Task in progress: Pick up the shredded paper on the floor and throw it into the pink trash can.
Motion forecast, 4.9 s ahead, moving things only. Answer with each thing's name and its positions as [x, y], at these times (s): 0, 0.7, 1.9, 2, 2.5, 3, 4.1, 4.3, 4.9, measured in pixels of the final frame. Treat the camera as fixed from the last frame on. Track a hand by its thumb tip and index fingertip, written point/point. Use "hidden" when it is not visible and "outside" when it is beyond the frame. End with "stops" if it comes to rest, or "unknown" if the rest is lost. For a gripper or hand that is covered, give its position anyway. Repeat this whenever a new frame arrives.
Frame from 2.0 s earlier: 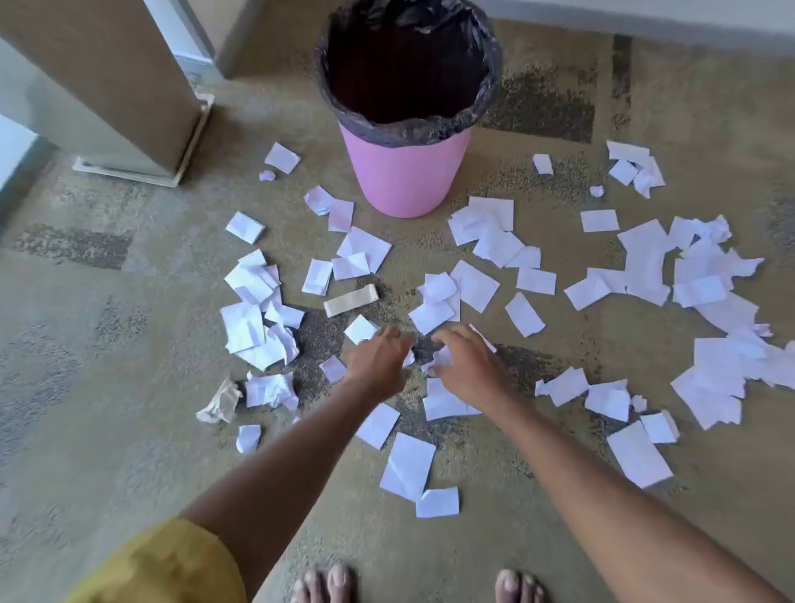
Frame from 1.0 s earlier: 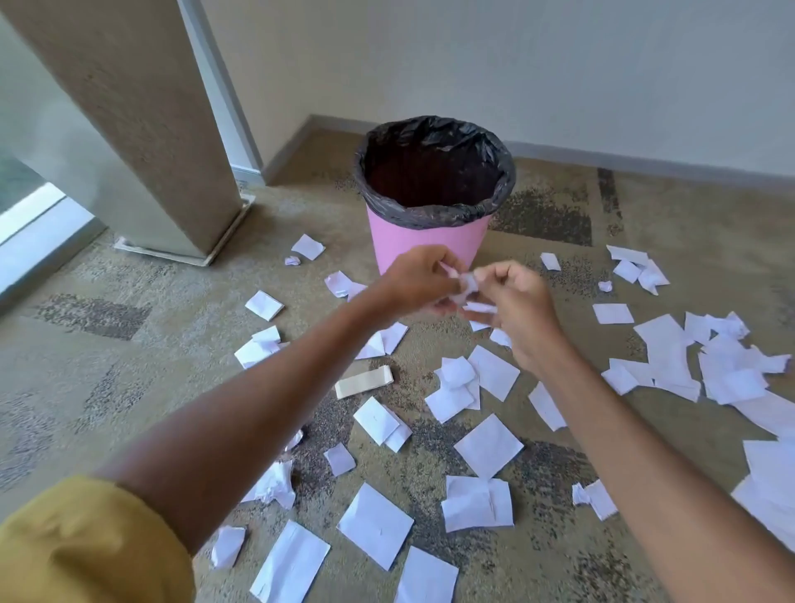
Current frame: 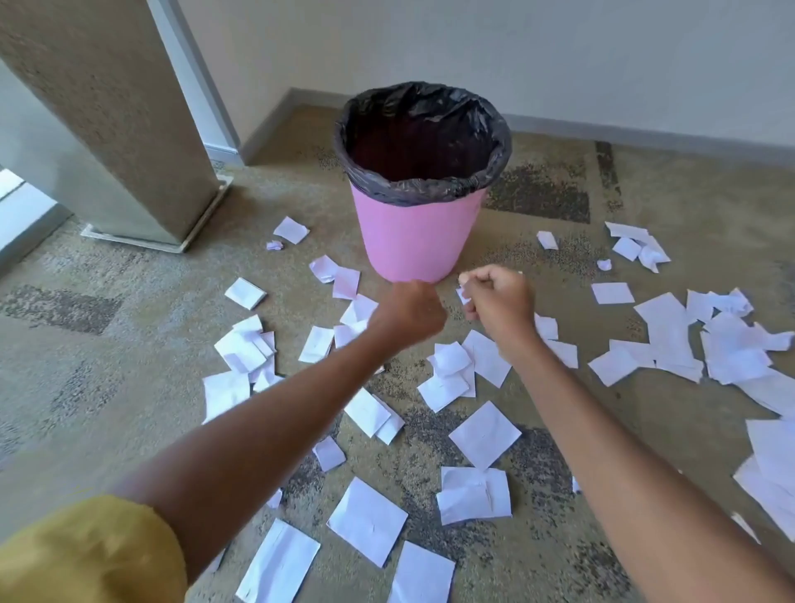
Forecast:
bunch of white paper pieces: [448, 375] [459, 365] [438, 354] [444, 344] [465, 232] [457, 135] hidden hidden hidden
beige paper strip: [353, 373] [353, 373] [353, 373] [353, 373] [353, 373] [353, 373] [353, 373] [353, 373] [371, 369]
left hand: [436, 310]/[429, 320] [432, 369]/[434, 357] [413, 356]/[408, 348] [416, 347]/[410, 346] [445, 238]/[443, 237] [421, 139]/[402, 111] [371, 354]/[369, 343] [356, 393]/[359, 355] [351, 375]/[371, 346]
right hand: [468, 280]/[464, 286] [476, 363]/[469, 348] [452, 372]/[458, 353] [450, 358]/[464, 338] [474, 226]/[474, 221] [473, 153]/[480, 141] [471, 307]/[477, 306] [464, 354]/[483, 342] [470, 374]/[484, 351]

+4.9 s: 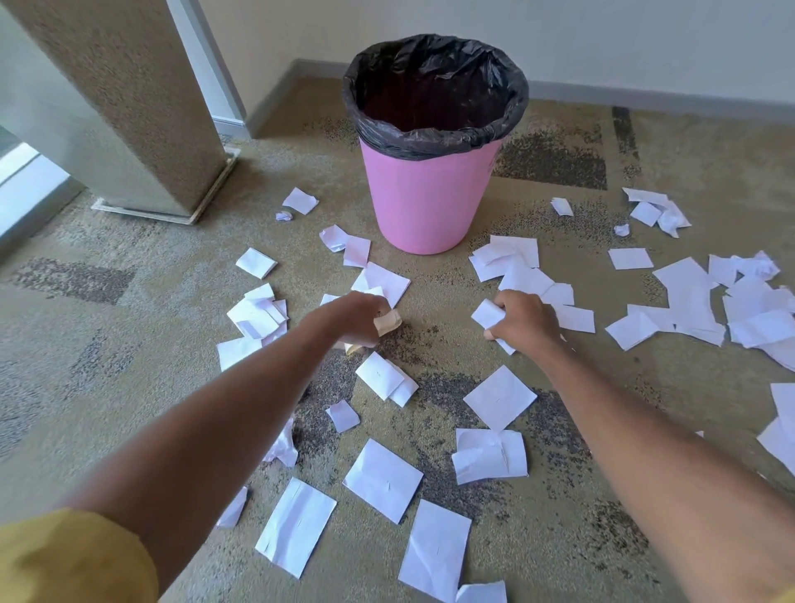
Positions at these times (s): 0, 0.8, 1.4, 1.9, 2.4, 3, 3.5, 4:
beige paper strip: [386, 323] [391, 409] [386, 318] [376, 86] hidden hidden hidden hidden
white paper rectangle: [491, 318] [500, 391] [497, 349] [503, 125] hidden hidden hidden hidden
white paper square: [499, 398] [490, 401] [481, 356] [469, 132] hidden hidden hidden hidden
small white paper piece: [402, 389] [402, 393] [396, 318] [424, 115] hidden hidden hidden hidden
curled white paper piece: [379, 374] [379, 374] [379, 374] [379, 374] [379, 374] [379, 374] [414, 386] [420, 387]
creased white paper piece: [489, 455] [489, 455] [489, 455] [489, 455] [489, 455] [489, 455] [489, 455] [471, 459]
left hand: [365, 339]/[384, 312] [358, 379]/[382, 352] [385, 319]/[378, 307] [414, 120]/[415, 127] [388, 49]/[394, 100] [421, 224]/[423, 236] [407, 411]/[422, 347] [402, 368]/[395, 366]
right hand: [485, 339]/[499, 316] [516, 422]/[495, 375] [496, 363]/[509, 356] [484, 143]/[489, 140] [455, 86]/[457, 93] [454, 221]/[450, 210] [470, 404]/[471, 388] [492, 491]/[465, 431]

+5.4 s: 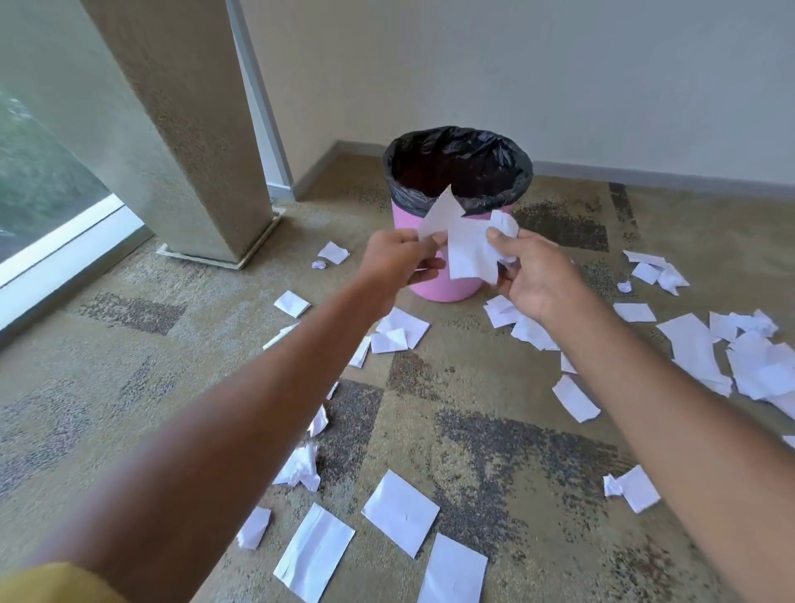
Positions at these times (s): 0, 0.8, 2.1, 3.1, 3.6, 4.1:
white paper sheet: [400, 512] [400, 512] [431, 521] [387, 524] [388, 533] [417, 392]
white paper sheet: [452, 572] [452, 572] [452, 572] [420, 510] [417, 525] [428, 386]
small white paper square: outside outside outside [471, 551] [461, 497] [470, 350]
left hand: [442, 246]/[433, 256] [437, 193]/[438, 181] [431, 587]/[450, 492] [411, 515]/[412, 482] [404, 522]/[410, 497] [419, 388]/[405, 379]
right hand: [482, 238]/[490, 233] [485, 166]/[481, 175] [469, 574]/[467, 540] [485, 560]/[489, 545] [475, 509]/[484, 497] [471, 372]/[475, 368]

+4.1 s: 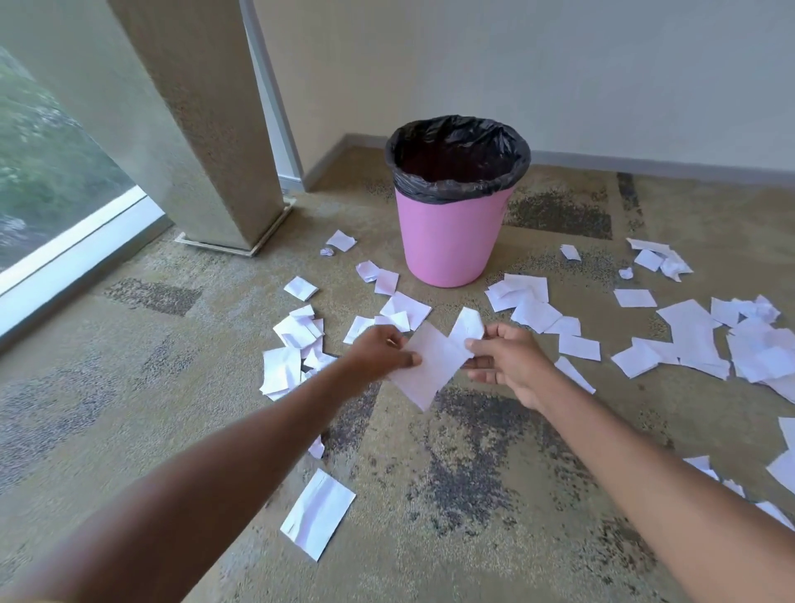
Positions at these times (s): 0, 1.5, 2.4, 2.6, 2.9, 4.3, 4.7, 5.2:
white paper sheet: [416, 367] [443, 166] hidden hidden hidden hidden hidden hidden
white paper sheet: [429, 364] [453, 174] hidden hidden hidden hidden hidden hidden
small white paper square: [467, 328] [480, 151] hidden hidden hidden hidden hidden hidden
long creased white paper sheet: [318, 513] [318, 513] [318, 513] [318, 513] [318, 513] [305, 476] [314, 473] [349, 349]
crumpled beige paper: [240, 444] [240, 444] [240, 444] [240, 444] [240, 444] hidden hidden [274, 378]
small crumpled white paper: [261, 481] [261, 481] [261, 481] [261, 481] [261, 481] [255, 485] [247, 474] [271, 349]
left hand: [417, 362]/[403, 353] [434, 143]/[427, 141] [388, 199]/[386, 200] [325, 282]/[326, 285] [267, 411]/[262, 401] [268, 507]/[269, 472] [257, 480]/[253, 473] [279, 356]/[279, 360]
right hand: [467, 348]/[471, 344] [472, 171]/[476, 161] [421, 207]/[421, 203] [382, 278]/[384, 273] [340, 385]/[344, 375] [319, 463]/[271, 430] [314, 457]/[310, 449] [337, 355]/[344, 351]

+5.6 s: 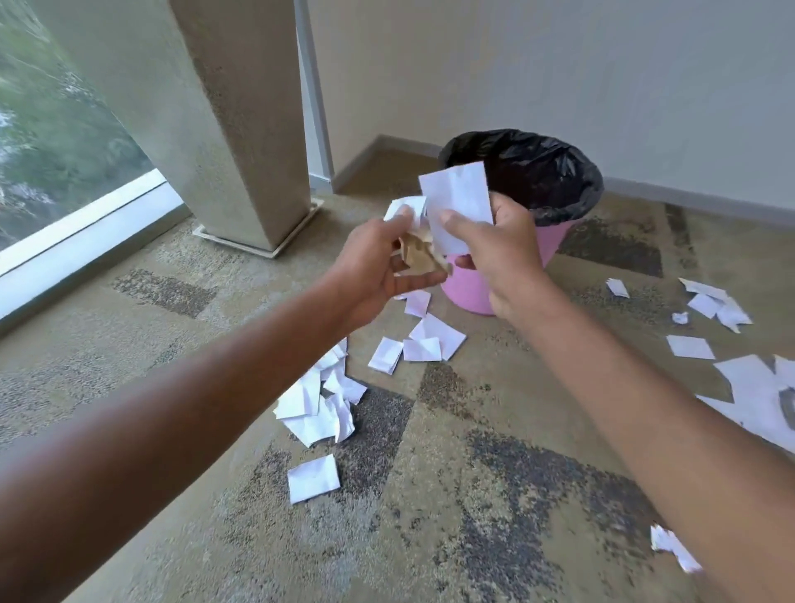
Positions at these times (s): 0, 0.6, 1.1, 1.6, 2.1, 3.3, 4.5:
long creased white paper sheet: [456, 203] [544, 160] hidden hidden hidden hidden hidden
crumpled beige paper: [419, 255] [502, 169] hidden hidden hidden hidden hidden
small crumpled white paper: [405, 210] [508, 150] hidden hidden hidden hidden hidden
bunch of white paper scraps: [318, 346] [318, 346] [318, 346] [324, 337] [324, 336] [326, 331] [365, 263]
pair of white paper pieces: [432, 339] [432, 339] [432, 339] [432, 339] [432, 339] [417, 332] [417, 280]
left hand: [411, 218]/[425, 236] [510, 120]/[502, 147] [416, 184]/[420, 205] [329, 354]/[321, 330] [318, 356]/[321, 328] [326, 339]/[326, 314] [364, 265]/[370, 270]
right hand: [446, 216]/[450, 204] [533, 166]/[541, 156] [504, 191]/[498, 183] [414, 336]/[411, 332] [410, 328]/[408, 324] [423, 345]/[417, 330] [423, 285]/[424, 274]

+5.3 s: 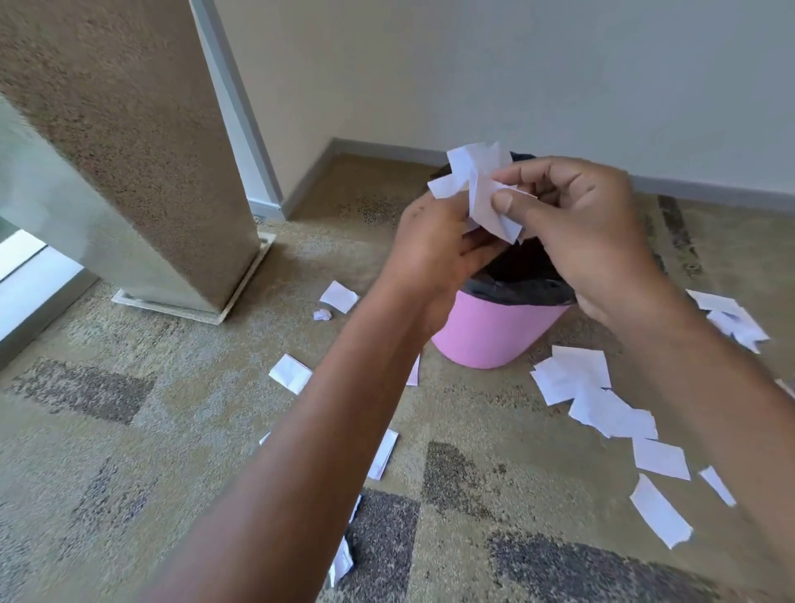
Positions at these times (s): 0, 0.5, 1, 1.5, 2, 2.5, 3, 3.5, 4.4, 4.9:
folded white paper piece: [384, 454] [384, 454] [384, 454] [369, 456] [366, 455] [338, 493] [352, 473] [350, 380] hidden hidden
white paper pieces: [272, 533] [272, 533] [272, 533] [272, 533] [272, 533] [271, 530] [258, 507] [304, 408] [509, 248] hidden
left hand: [480, 207]/[498, 198] [448, 188]/[466, 201] [331, 381]/[326, 383] [328, 468]/[294, 412] [303, 463]/[269, 413] [287, 569]/[268, 481] [283, 540]/[253, 472] [313, 398]/[322, 376] [504, 193]/[512, 214] [349, 265]/[363, 272]
right hand: [500, 197]/[496, 177] [541, 197]/[534, 183] [398, 381]/[389, 376] [379, 467]/[361, 425] [362, 463]/[364, 451] [333, 509]/[341, 484] [349, 487]/[354, 476] [349, 372]/[337, 374] [615, 169]/[550, 212] [488, 251]/[475, 251]

